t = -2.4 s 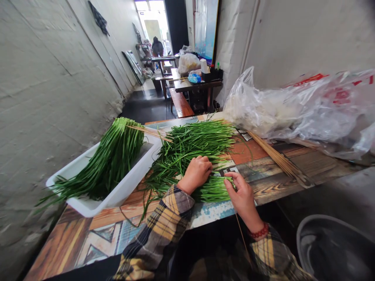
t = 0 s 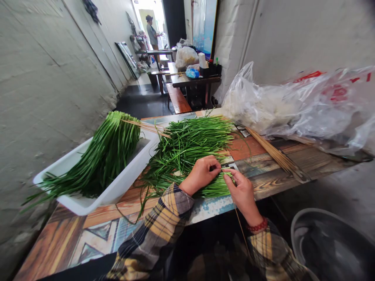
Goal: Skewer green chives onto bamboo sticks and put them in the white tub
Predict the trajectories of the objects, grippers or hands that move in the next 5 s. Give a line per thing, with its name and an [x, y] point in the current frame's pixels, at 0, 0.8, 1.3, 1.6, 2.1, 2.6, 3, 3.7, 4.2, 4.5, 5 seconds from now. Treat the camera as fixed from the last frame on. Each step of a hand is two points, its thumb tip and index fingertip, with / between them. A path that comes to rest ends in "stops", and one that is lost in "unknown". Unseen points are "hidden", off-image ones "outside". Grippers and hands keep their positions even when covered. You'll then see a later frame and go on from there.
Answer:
left hand: [218, 169]/[220, 173] [217, 167]/[222, 169] [216, 170]/[224, 174] [211, 169]/[215, 167] [206, 160]/[209, 162] [211, 162]/[213, 161] [210, 160]/[212, 164] [217, 165]/[218, 169] [217, 166]/[221, 169] stops

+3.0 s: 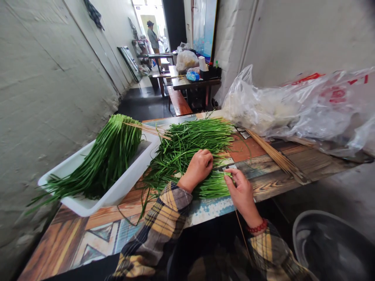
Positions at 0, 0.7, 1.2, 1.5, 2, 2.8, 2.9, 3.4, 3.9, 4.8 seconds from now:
left hand: [211, 161]/[212, 165] [218, 167]/[218, 170] [218, 168]/[221, 171] [218, 169]/[221, 171] stops

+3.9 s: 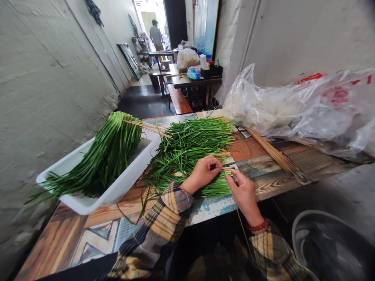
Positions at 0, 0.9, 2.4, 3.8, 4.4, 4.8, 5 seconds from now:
bamboo skewer of green chives: [217, 186] [217, 186] [216, 186] [217, 152] [233, 129] [238, 156] [230, 166]
left hand: [218, 169]/[221, 171] [218, 169]/[220, 173] [223, 170]/[223, 175] [214, 141]/[216, 129] [201, 131]/[197, 108] [250, 124]/[244, 102] [246, 134]/[239, 121]
right hand: [226, 175]/[224, 171] [227, 175]/[228, 165] [228, 170]/[225, 171] [249, 124]/[238, 127] [296, 99]/[277, 106] [280, 123]/[262, 128] [265, 131]/[251, 134]

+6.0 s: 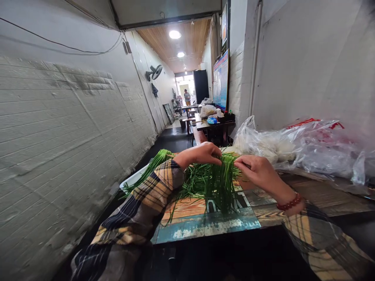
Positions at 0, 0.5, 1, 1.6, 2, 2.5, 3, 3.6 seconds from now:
left hand: [221, 164]/[221, 162] [220, 164]/[219, 162] [215, 166]/[213, 168] [215, 165]/[211, 166] [214, 167]/[214, 168] [216, 168]/[216, 169] [218, 160]/[220, 166] [221, 161]/[212, 171]
right hand: [236, 163]/[235, 169] [238, 165]/[237, 170] [238, 167]/[237, 172] [236, 167]/[236, 172] [236, 169]/[236, 175] [238, 171]/[237, 176] [237, 166]/[237, 171] [237, 168]/[236, 173]

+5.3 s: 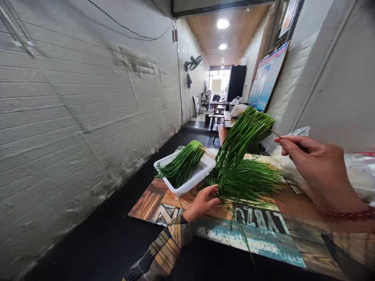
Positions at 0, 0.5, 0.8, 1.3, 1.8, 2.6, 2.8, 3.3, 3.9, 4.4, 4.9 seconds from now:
bamboo skewer of green chives: [243, 137] [166, 144] [180, 159] [180, 158] [183, 154] stops
single green chive stalk: hidden hidden hidden hidden [230, 192] [251, 193] [260, 191] [256, 185] [263, 191] [264, 196] [261, 196]
left hand: [221, 201]/[221, 187] [236, 194]/[237, 193] unknown
right hand: [280, 141]/[277, 140] [196, 135]/[195, 139] [205, 150]/[203, 150] [212, 148]/[210, 145] [255, 192]/[250, 189] [288, 200]/[281, 198] [280, 200]/[274, 198] [276, 194]/[274, 196] [273, 197]/[270, 197] [371, 253]/[369, 254] [371, 260]/[371, 263]

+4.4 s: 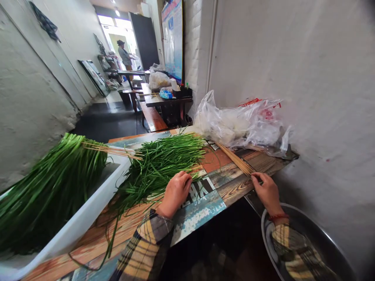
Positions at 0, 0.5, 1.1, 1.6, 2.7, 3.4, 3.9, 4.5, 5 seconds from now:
single bamboo stick: hidden [236, 161] [236, 162] [249, 170] [223, 156] [212, 208] stops
single green chive stalk: [191, 177] [189, 179] [188, 178] [189, 177] [184, 182] stops
right hand: [252, 176]/[251, 176] [252, 178]/[252, 179] [253, 176]/[254, 179] [272, 176]/[272, 177] [240, 147]/[235, 146] [195, 185]/[196, 184] [197, 184]/[194, 184] stops

